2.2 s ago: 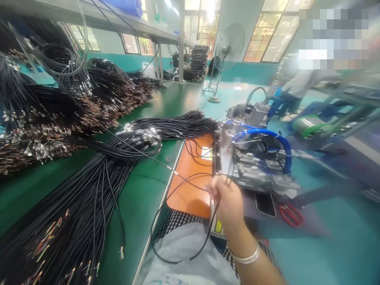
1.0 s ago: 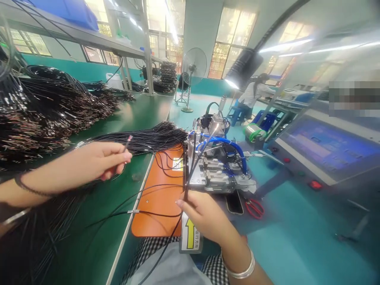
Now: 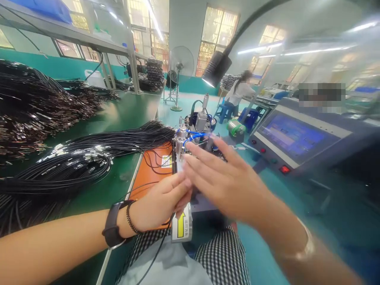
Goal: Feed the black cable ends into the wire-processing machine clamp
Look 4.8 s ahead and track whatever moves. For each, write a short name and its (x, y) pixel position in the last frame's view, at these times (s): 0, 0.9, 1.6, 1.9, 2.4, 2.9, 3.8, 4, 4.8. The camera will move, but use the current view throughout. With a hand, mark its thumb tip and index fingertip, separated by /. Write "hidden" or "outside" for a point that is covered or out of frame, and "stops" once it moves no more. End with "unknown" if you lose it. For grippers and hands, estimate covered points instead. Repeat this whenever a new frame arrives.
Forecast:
black cable with white label: (146, 203) (165, 202) (169, 202) (164, 204) (166, 218) (163, 221) (163, 211) (163, 209) (158, 223)
right hand: (202, 183)/(187, 178) (162, 220)/(158, 231) (175, 206)/(171, 207) (183, 200)/(179, 198) (171, 201)/(165, 198) (172, 202)/(167, 211) (168, 213)/(175, 221) (168, 215)/(173, 225) (173, 215)/(171, 215)

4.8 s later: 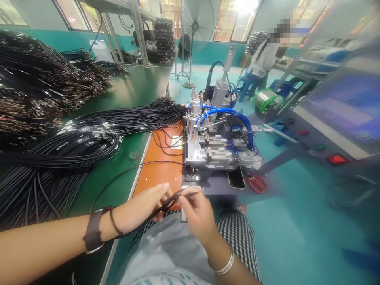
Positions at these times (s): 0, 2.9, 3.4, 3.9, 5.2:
black cable with white label: hidden (122, 134) (142, 157) (142, 142) (143, 151)
right hand: (182, 198)/(179, 198) (198, 198)/(193, 196) (179, 210)/(171, 209) (194, 182)/(189, 179) (204, 180)/(202, 179)

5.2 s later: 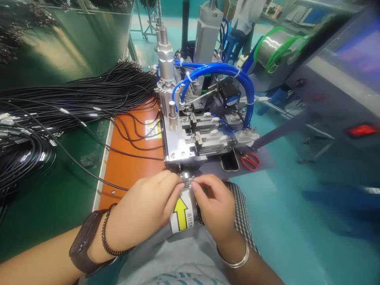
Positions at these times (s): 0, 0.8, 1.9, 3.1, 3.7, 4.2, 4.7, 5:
black cable with white label: (77, 164) (88, 168) (80, 174) (78, 178) (87, 156) (112, 159) (116, 159) (119, 162)
left hand: (180, 186)/(178, 188) (185, 194)/(186, 192) (183, 191)/(177, 197) (183, 198)/(179, 206) (166, 184)/(181, 177) (166, 182)/(181, 178) (166, 183)/(179, 178) (169, 182)/(176, 180)
right hand: (194, 184)/(192, 183) (200, 184)/(197, 187) (204, 184)/(202, 178) (194, 190)/(192, 194) (190, 179)/(190, 182) (192, 177)/(191, 179) stops

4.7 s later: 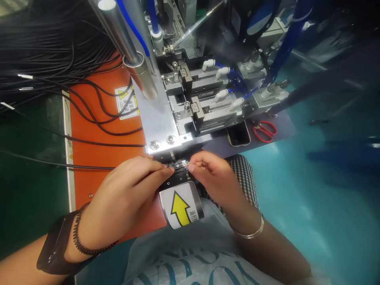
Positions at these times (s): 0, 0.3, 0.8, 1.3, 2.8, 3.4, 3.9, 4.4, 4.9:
black cable with white label: (53, 164) (60, 168) (62, 169) (60, 169) outside outside outside outside (10, 209)
left hand: (155, 180)/(173, 171) (159, 179)/(169, 172) (163, 179)/(181, 163) (169, 177)/(179, 166) (158, 213)/(177, 197) (159, 209)/(172, 194) (162, 210)/(178, 197) (162, 194)/(168, 181) (169, 202)/(180, 185)
right hand: (191, 167)/(191, 170) (192, 167)/(191, 168) (193, 162)/(191, 161) (190, 164)/(190, 166) (206, 212)/(201, 204) (196, 196)/(198, 204) (194, 187)/(192, 193) (191, 181)/(190, 176) (188, 180)/(185, 184)

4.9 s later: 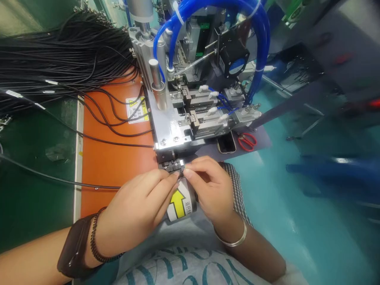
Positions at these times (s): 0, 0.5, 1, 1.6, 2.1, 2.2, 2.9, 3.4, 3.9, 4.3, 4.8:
black cable with white label: (59, 180) (63, 157) (79, 159) (89, 159) (91, 159) (92, 160) (88, 165) (90, 163) (86, 163) (82, 162) (79, 164)
left hand: (170, 191)/(179, 177) (163, 179)/(177, 165) (161, 173)/(178, 165) (161, 171)/(176, 165) (163, 173)/(175, 164) (164, 174)/(176, 164) (168, 181)/(180, 163) (165, 180)/(179, 168) (167, 180)/(175, 173) (168, 180)/(173, 176) (168, 176)/(169, 178)
right hand: (186, 171)/(185, 173) (188, 167)/(187, 169) (189, 164)/(187, 167) (187, 164)/(186, 166) (187, 161)/(186, 163) (188, 161)/(186, 163) (185, 161)/(187, 165) (188, 159)/(185, 160) (188, 162)/(186, 162) (189, 163)/(187, 166) (189, 160)/(188, 165)

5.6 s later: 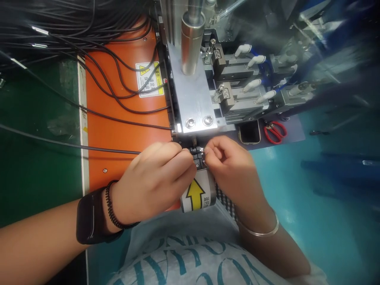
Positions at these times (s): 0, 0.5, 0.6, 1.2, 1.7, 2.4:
black cable with white label: (68, 146) (65, 145) (64, 145) (59, 144) (63, 148) (65, 149)
left hand: (189, 168)/(186, 174) (190, 166)/(184, 175) (190, 168)/(185, 176) (189, 169)/(187, 176) (182, 162)/(183, 164) (180, 163)/(195, 153)
right hand: (210, 151)/(209, 155) (211, 149)/(206, 147) (213, 154)/(198, 144) (212, 156)/(200, 151) (211, 147)/(206, 152) (211, 148)/(206, 147)

